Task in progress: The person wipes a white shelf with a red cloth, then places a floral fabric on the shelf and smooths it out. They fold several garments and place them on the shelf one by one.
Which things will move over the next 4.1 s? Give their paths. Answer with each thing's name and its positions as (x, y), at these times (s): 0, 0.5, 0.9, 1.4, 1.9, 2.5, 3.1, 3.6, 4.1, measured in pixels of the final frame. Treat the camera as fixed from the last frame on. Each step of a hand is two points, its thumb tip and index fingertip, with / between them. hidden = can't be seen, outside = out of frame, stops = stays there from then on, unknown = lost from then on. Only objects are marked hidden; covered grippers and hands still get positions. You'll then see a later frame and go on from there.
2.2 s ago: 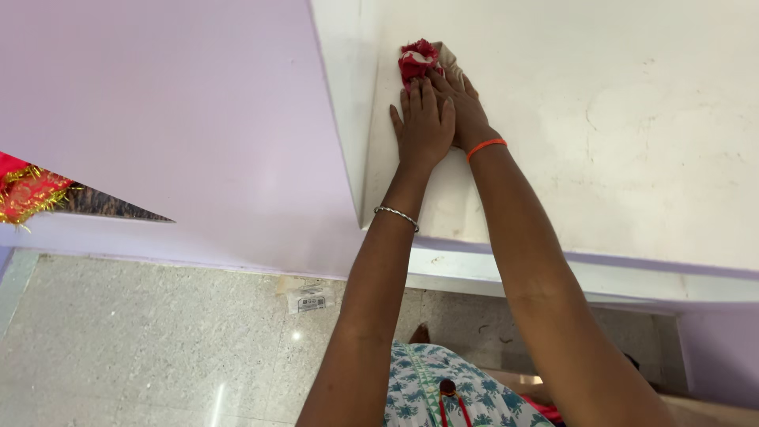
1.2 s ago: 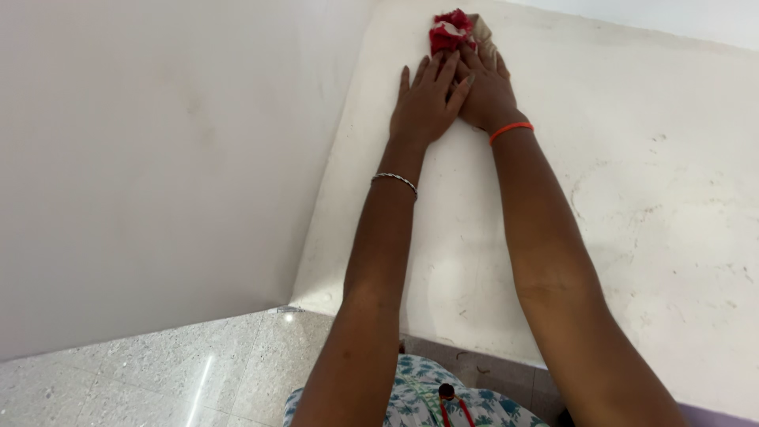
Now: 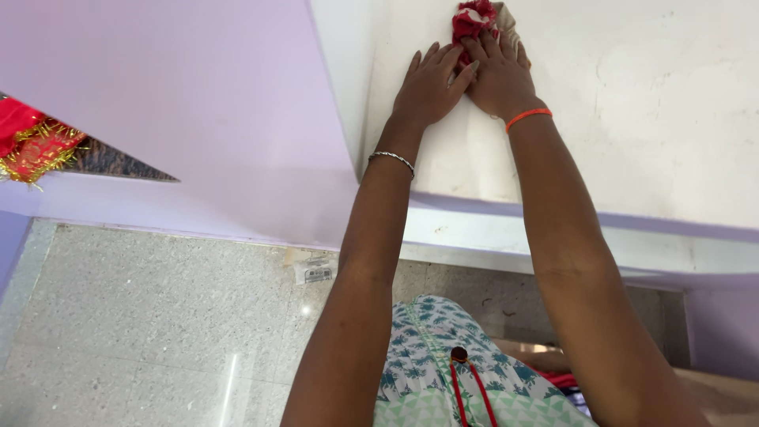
red and beige wiping cloth: (483, 28) (492, 53) (482, 63) (461, 47) (475, 27) (657, 27) outside (637, 174) (503, 149)
left hand: (468, 71)/(457, 43) (473, 91)/(463, 67) (483, 94)/(453, 58) (489, 71)/(451, 50) (507, 53)/(461, 32) (535, 70)/(502, 30) (516, 92)/(490, 49) (489, 171)/(467, 119) (499, 188)/(490, 135)
right hand: (462, 70)/(468, 35) (469, 95)/(479, 60) (460, 109)/(468, 69) (449, 104)/(447, 57) (457, 80)/(456, 36) (618, 47)/(636, 26) (736, 148)/outside (583, 188)/(618, 169) (467, 178)/(490, 142)

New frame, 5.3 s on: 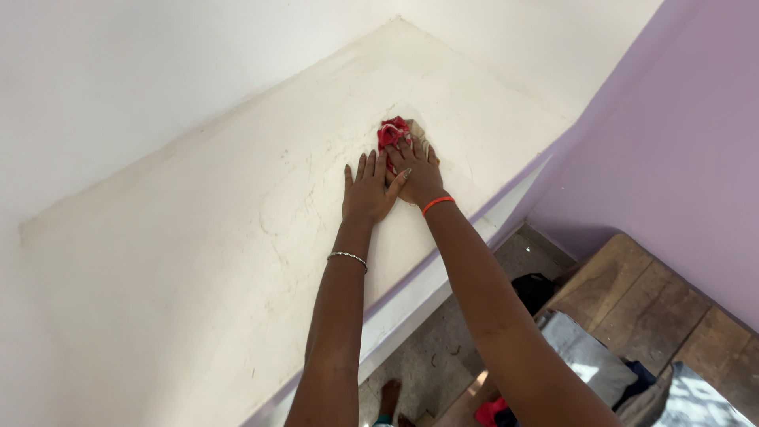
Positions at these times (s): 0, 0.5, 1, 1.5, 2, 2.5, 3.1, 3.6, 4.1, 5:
red and beige wiping cloth: (398, 136) (399, 90) (468, 78) (531, 118) (462, 148) (304, 171) (339, 100) (165, 218) (108, 378) (164, 426)
left hand: (407, 175)/(381, 150) (413, 120)/(387, 97) (420, 107)/(401, 88) (432, 139)/(407, 113) (424, 185)/(396, 152) (316, 215)/(283, 193) (238, 260)/(198, 248) (201, 273)/(134, 268) (173, 386)/(119, 387) outside
right hand: (383, 170)/(389, 144) (390, 119)/(393, 100) (456, 100)/(464, 83) (511, 140)/(528, 121) (442, 178)/(454, 153) (309, 213)/(302, 181) (327, 126)/(334, 103) (178, 251)/(162, 230) (159, 386)/(129, 360) outside/(181, 412)

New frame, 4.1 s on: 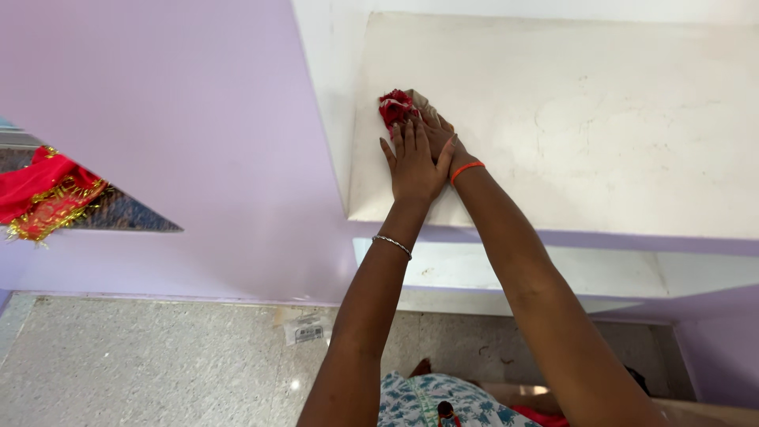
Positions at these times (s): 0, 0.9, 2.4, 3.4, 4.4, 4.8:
red and beige wiping cloth: (403, 111) (418, 156) (635, 197) (596, 316) outside outside
left hand: (452, 143)/(414, 120) (453, 209)/(426, 180) (646, 236)/(623, 197) (608, 376)/(604, 326) outside outside
right hand: (404, 147)/(400, 118) (414, 200)/(413, 171) (600, 224)/(624, 201) (570, 337)/(579, 330) outside outside

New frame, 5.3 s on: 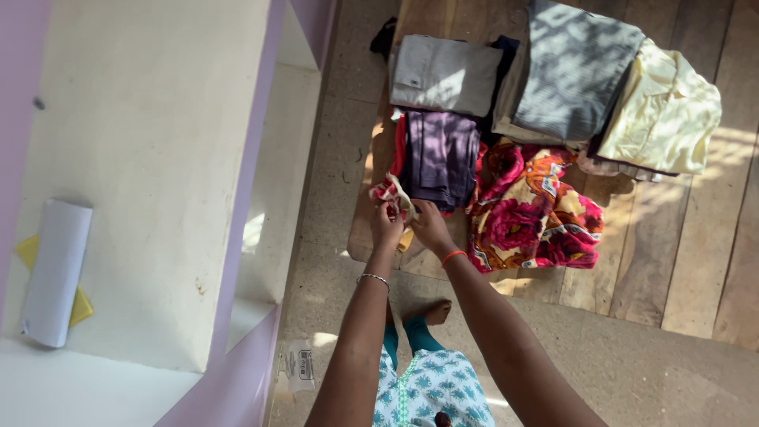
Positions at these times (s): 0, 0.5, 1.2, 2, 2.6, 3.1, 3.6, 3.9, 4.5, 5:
red and beige wiping cloth: (394, 199) (190, 223) stops
pink and orange floral fabric: (534, 210) (533, 177) (542, 176) (574, 214) (433, 241) outside hidden outside outside outside
left hand: (401, 211)/(389, 199) (479, 198)/(476, 180) (503, 196)/(491, 186) (548, 174)/(541, 152) (378, 159)/(367, 92) outside unknown
right hand: (412, 219)/(412, 198) (493, 201)/(502, 181) (514, 204)/(527, 195) (525, 224)/(593, 186) (505, 132)/(501, 98) outside unknown

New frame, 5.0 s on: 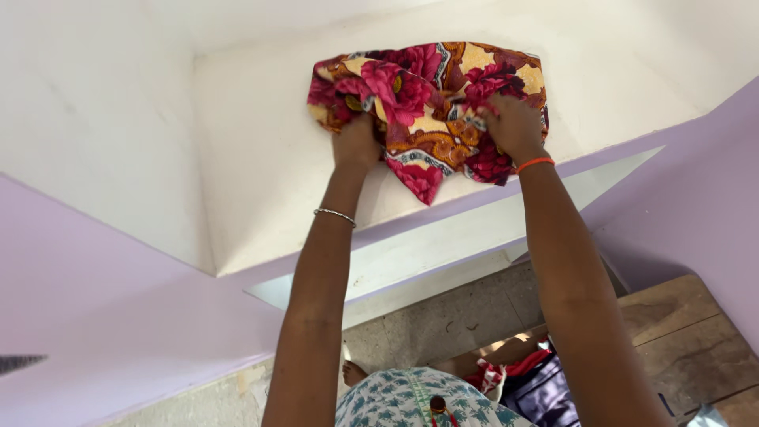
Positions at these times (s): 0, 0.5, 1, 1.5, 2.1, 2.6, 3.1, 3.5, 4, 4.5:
pink and orange floral fabric: (429, 113) (402, 115) (407, 119) (452, 104) (463, 98) (473, 94) (449, 98) (449, 94) (469, 111) (472, 106)
left hand: (369, 136)/(367, 123) (302, 53)/(287, 40) (405, 191)/(404, 147) (340, 102)/(329, 108) (307, 87)/(311, 92) (371, 91)/(342, 89) (282, 43)/(263, 52) (300, 92)/(313, 101) (331, 65)/(339, 60) (364, 83)/(368, 79)
right hand: (483, 110)/(490, 105) (484, 69)/(490, 68) (500, 129)/(486, 109) (465, 105)/(470, 92) (398, 142)/(400, 132) (450, 108)/(463, 81) (333, 150)/(315, 133) (381, 145)/(378, 121) (395, 169)/(392, 145) (402, 147)/(410, 119)

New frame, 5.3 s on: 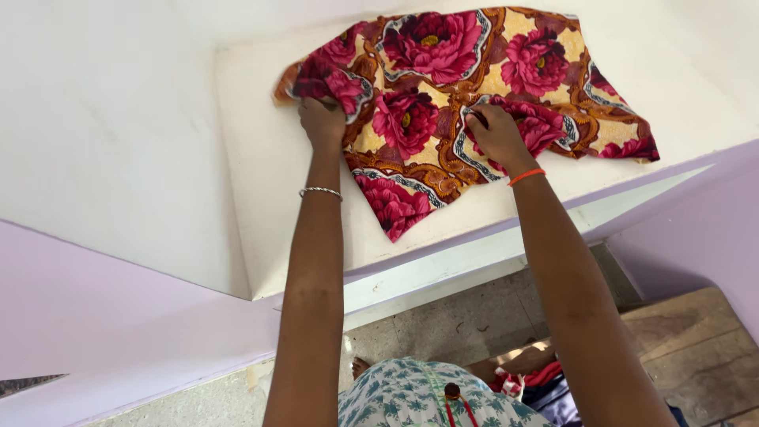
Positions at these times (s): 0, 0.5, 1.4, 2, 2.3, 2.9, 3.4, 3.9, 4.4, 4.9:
pink and orange floral fabric: (468, 104) (476, 105) (471, 88) (479, 97) (473, 90) (457, 89) (460, 91) (459, 93) (460, 100) (442, 123)
left hand: (334, 99)/(320, 91) (385, 94)/(379, 81) (373, 101)/(365, 85) (300, 79)/(308, 71) (233, 66)/(198, 55) (311, 138)/(281, 109) (323, 135)/(294, 106) (303, 133)/(292, 109) (284, 94)/(285, 88) (255, 49)/(219, 33)
right hand: (466, 118)/(472, 112) (466, 124)/(471, 110) (464, 107)/(470, 89) (501, 95)/(500, 93) (523, 81)/(529, 71) (452, 111)/(454, 105) (404, 148)/(407, 138) (397, 119)/(403, 119) (425, 131)/(421, 130) (410, 130)/(407, 129)

